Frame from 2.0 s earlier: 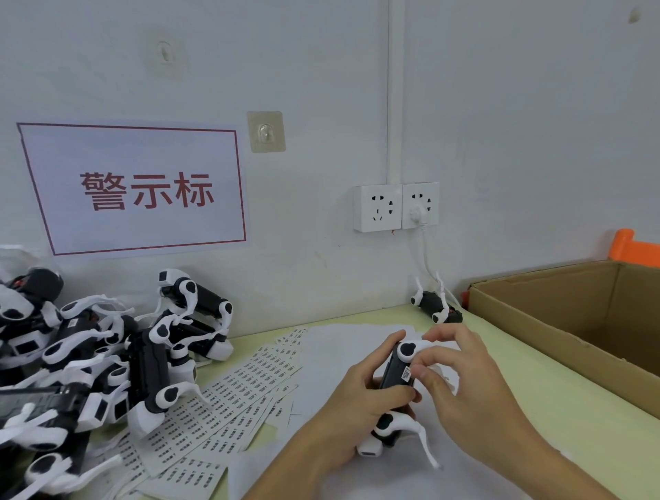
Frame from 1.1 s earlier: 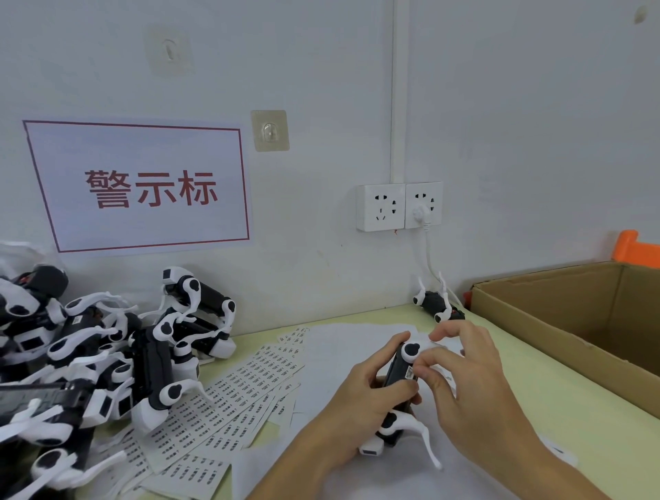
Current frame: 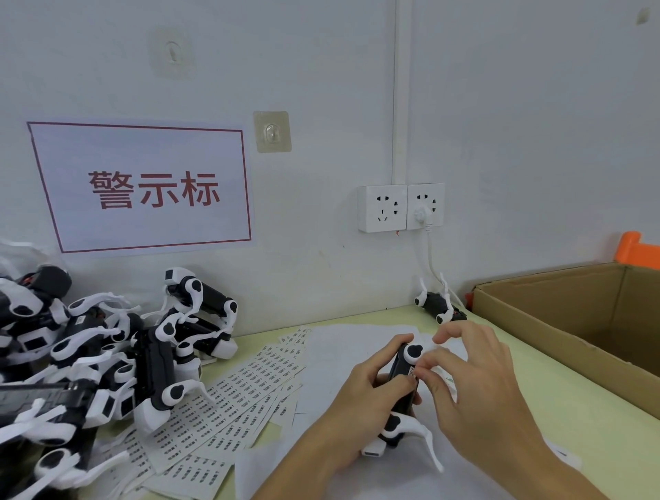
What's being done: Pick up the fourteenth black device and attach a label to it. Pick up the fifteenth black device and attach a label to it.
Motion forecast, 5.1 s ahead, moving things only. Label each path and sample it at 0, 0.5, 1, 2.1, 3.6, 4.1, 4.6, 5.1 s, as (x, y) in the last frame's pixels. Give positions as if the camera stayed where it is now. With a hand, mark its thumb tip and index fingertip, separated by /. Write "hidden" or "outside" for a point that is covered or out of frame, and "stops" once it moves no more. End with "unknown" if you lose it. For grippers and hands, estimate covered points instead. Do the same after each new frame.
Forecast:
black robot dog toy with white legs: (398, 397) (398, 397) (391, 395) (385, 392) (397, 388) (396, 350) (421, 359) hidden
small white printed label: (412, 371) (412, 372) (402, 369) hidden (416, 374) (410, 353) hidden hidden
left hand: (415, 378)/(421, 335) (417, 379)/(423, 337) (409, 377)/(410, 331) (403, 391)/(406, 334) (393, 384)/(410, 356) (376, 353)/(371, 344) (344, 340)/(363, 346) (362, 356)/(378, 356)
right hand: (425, 368)/(421, 370) (423, 374)/(424, 371) (442, 386)/(403, 366) (444, 408)/(381, 375) (425, 350)/(406, 353) (430, 355)/(427, 349) (446, 349)/(431, 364) (429, 388)/(407, 387)

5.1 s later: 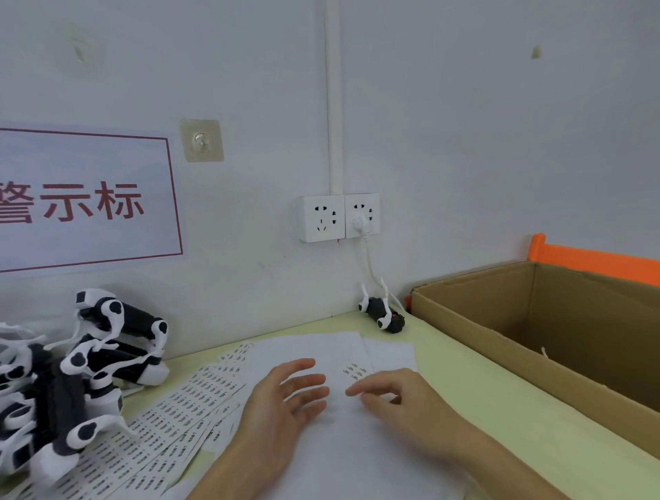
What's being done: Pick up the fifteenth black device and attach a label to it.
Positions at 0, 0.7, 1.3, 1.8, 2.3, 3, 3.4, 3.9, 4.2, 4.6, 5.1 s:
black robot dog toy with white legs: (126, 318) (126, 318) (120, 319) (190, 276) (286, 344) (279, 350) stops
mostly empty white label sheet: (366, 454) (366, 454) (366, 454) (366, 454) (366, 454) (366, 454) (356, 444) (329, 435) (327, 433) (306, 431) (317, 412)
left hand: (298, 368)/(316, 366) (208, 306)/(207, 292) (147, 330)/(145, 316) (193, 272)/(188, 274) (297, 360)/(284, 328) (350, 415)/(348, 397) (343, 409)/(335, 412) (310, 401)/(322, 387) (313, 398)/(317, 396) (315, 406)/(320, 386) (313, 417)/(314, 393)
right hand: (363, 393)/(343, 394) (366, 414)/(345, 423) (357, 413)/(339, 422) (351, 411)/(335, 418) (348, 416)/(331, 418) (361, 402)/(342, 387) (358, 395)/(361, 376) (361, 392)/(376, 404) (355, 392)/(379, 395) (317, 405)/(308, 406) (328, 400)/(332, 414)

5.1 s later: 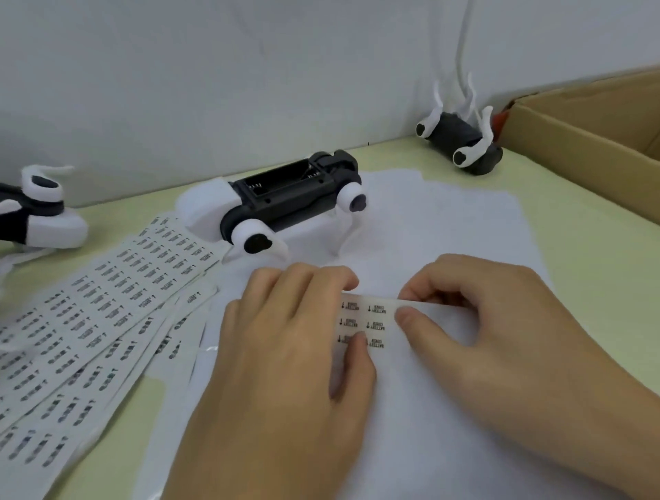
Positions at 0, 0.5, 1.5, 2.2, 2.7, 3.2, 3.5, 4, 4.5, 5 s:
mostly empty white label sheet: (423, 418) (424, 465) (441, 451) (447, 463) (456, 473) (450, 453) (448, 435) (434, 422) (458, 415) (455, 410)
left hand: (364, 335)/(362, 286) (359, 316)/(367, 297) (391, 329)/(389, 302) (377, 322)/(397, 314) (375, 319)/(382, 321) (390, 317)/(380, 335) (367, 332)/(374, 350) (355, 345)/(358, 356) (382, 314)/(386, 287) (370, 306)/(385, 313)
right hand: (396, 306)/(399, 328) (410, 325)/(403, 342) (409, 309)/(391, 325) (400, 306)/(390, 322) (394, 301)/(383, 328) (400, 313)/(372, 326) (393, 320)/(368, 335) (375, 323)/(357, 341) (385, 317)/(382, 336) (390, 311)/(388, 330)

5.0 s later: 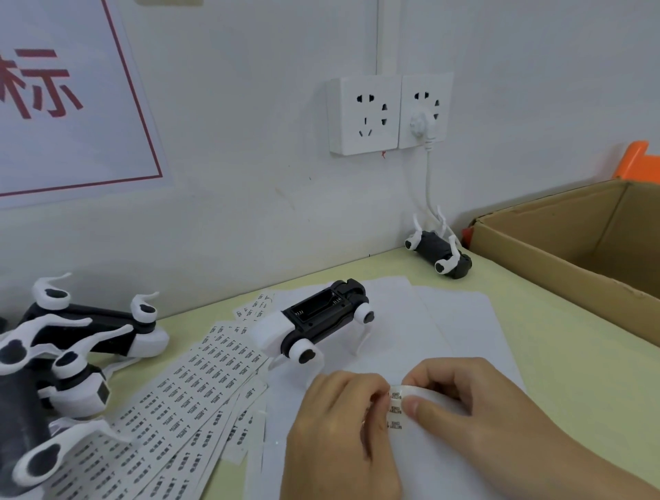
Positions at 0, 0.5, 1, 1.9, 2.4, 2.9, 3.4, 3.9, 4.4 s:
mostly empty white label sheet: (433, 457) (436, 458) (440, 458) (448, 456) (449, 464) (459, 451) (470, 451) (480, 445) (480, 443)
left hand: (382, 395)/(392, 400) (382, 393)/(392, 399) (394, 397)/(389, 404) (385, 377)/(394, 389) (392, 404)/(402, 431) (414, 431)/(424, 408) (434, 477)/(438, 411) (435, 491)/(439, 418) (437, 477)/(424, 403)
right hand: (396, 398)/(396, 413) (399, 401)/(388, 409) (413, 396)/(412, 411) (415, 384)/(418, 401) (399, 408)/(405, 419) (418, 383)/(405, 382) (426, 393)/(404, 388) (465, 412)/(421, 392) (447, 402)/(410, 396)

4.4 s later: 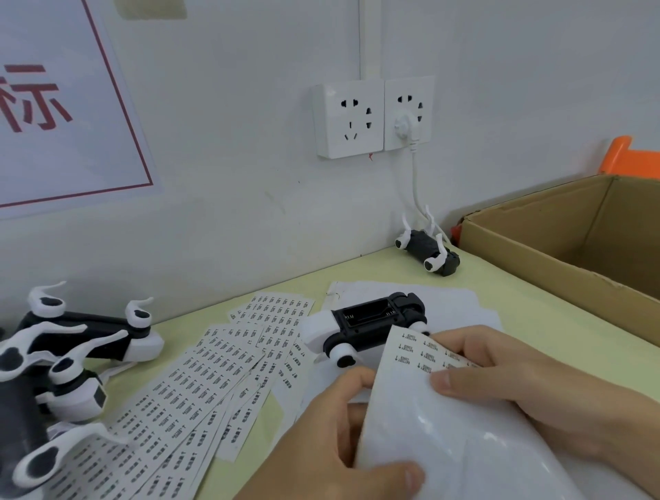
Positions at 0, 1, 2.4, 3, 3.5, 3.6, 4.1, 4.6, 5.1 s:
black robot dog toy with white legs: (369, 323) (369, 323) (369, 323) (369, 323) (369, 323) (369, 323) (369, 323) (355, 320) (380, 373)
mostly empty white label sheet: (459, 431) (472, 430) (481, 446) (478, 477) stops
small white printed label: hidden hidden (416, 402) (366, 324) (410, 377) (413, 378) (414, 348) (423, 347) (485, 312)
left hand: (418, 465)/(408, 396) (451, 425)/(435, 393) (413, 396)/(426, 403) (351, 325)/(375, 335) (405, 373)/(399, 333) (409, 378)/(397, 331) (342, 327)/(343, 300) (360, 322)/(348, 309) (412, 362)/(392, 300)
right hand: (428, 394)/(396, 390) (427, 392)/(411, 398) (410, 405)/(415, 419) (445, 318)/(442, 368) (419, 374)/(413, 398) (412, 380)/(422, 400) (418, 342)/(423, 356) (430, 356)/(428, 352) (500, 310)/(490, 328)

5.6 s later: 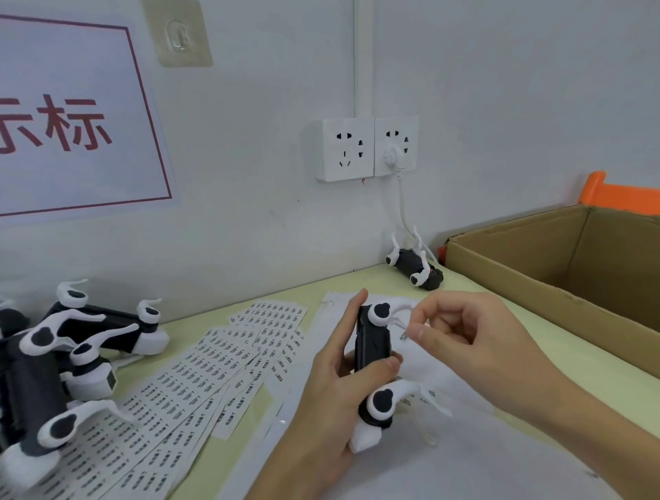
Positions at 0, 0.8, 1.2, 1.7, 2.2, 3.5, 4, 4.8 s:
small white printed label: (405, 335) (394, 346) (393, 347) (391, 346) (389, 346) (390, 348) (378, 344) (376, 344)
left hand: (405, 370)/(376, 290) (408, 375)/(387, 296) (406, 367)/(387, 296) (401, 359)/(384, 296) (401, 359)/(384, 297) (401, 366)/(389, 299) (373, 351)/(381, 297) (372, 350)/(377, 296)
right hand: (404, 327)/(413, 343) (396, 334)/(403, 351) (396, 338)/(402, 355) (397, 341)/(399, 353) (395, 340)/(397, 353) (385, 338)/(407, 352) (412, 342)/(368, 338) (406, 352)/(359, 339)

